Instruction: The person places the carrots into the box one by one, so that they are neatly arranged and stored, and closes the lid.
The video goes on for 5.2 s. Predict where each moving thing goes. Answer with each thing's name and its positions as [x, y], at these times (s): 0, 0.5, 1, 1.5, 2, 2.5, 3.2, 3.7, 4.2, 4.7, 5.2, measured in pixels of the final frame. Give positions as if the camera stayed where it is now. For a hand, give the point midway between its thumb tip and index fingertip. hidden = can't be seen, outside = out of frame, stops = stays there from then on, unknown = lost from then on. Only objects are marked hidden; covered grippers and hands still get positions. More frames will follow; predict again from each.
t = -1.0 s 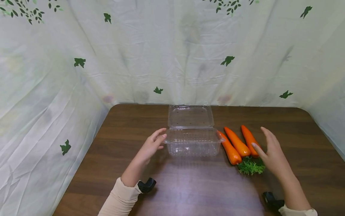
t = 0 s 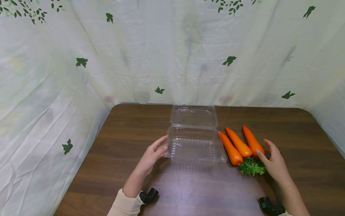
orange carrot with green leaves: [253, 142] [254, 142] [257, 140] [259, 133] [260, 129] [257, 123] [256, 116] [252, 117] [259, 106] [260, 95] [263, 84]
left hand: [163, 142] [161, 147] [161, 150] stops
right hand: [256, 144] [254, 148] [257, 146] [260, 142] [263, 139] [262, 134] [262, 127] [257, 127] [266, 118] [269, 108] [271, 98]

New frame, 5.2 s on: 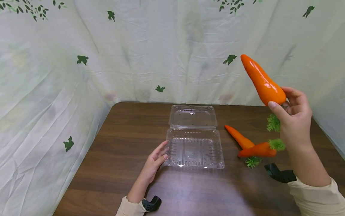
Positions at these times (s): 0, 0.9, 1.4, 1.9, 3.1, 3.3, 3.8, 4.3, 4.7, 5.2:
orange carrot with green leaves: [264, 82] [250, 91] [232, 103] [214, 115] [192, 134] [191, 135] [191, 136] [192, 136] [192, 136] [192, 140]
right hand: [270, 96] [257, 102] [240, 108] [221, 117] [197, 133] stops

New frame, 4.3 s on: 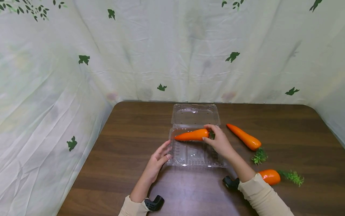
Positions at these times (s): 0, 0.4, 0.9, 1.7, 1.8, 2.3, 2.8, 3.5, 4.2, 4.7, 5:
right hand: [198, 132] [198, 133] [198, 133] [206, 126] [209, 126] [229, 126] [246, 131] [250, 137] [249, 140] [248, 141] [251, 138]

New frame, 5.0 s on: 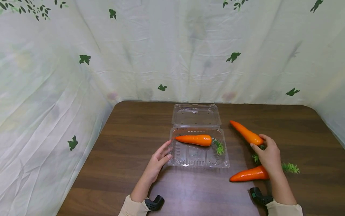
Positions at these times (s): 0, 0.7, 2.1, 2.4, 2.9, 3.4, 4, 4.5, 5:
orange carrot with green leaves: [248, 134] [248, 127] [211, 129] [204, 133] [196, 140] [195, 141] [195, 144] [195, 148] [196, 148]
right hand: [251, 138] [252, 134] [218, 132] [210, 134] [201, 139] [199, 141] [198, 143] [199, 142] [203, 138]

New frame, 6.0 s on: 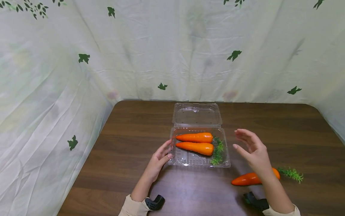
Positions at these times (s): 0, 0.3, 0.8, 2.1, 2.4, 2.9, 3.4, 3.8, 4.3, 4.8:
orange carrot with green leaves: [253, 178] [253, 178] [253, 178] [258, 177] [259, 179] [258, 177] [261, 167] [261, 156] [253, 144] [241, 136]
right hand: [231, 139] [241, 145] [263, 154] [266, 169] [265, 173] [264, 177] [267, 169] [266, 160] [260, 148] [249, 140]

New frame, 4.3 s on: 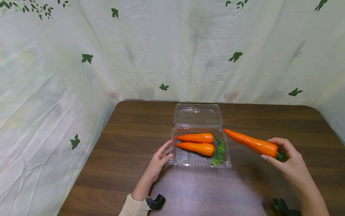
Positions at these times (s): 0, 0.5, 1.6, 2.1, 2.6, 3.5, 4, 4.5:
orange carrot with green leaves: [254, 143] [242, 135] [203, 129] [199, 137] [198, 147] [198, 155] [198, 158] [198, 158]
right hand: [261, 149] [249, 140] [209, 134] [204, 139] [203, 147] [200, 154] [204, 148] [220, 135]

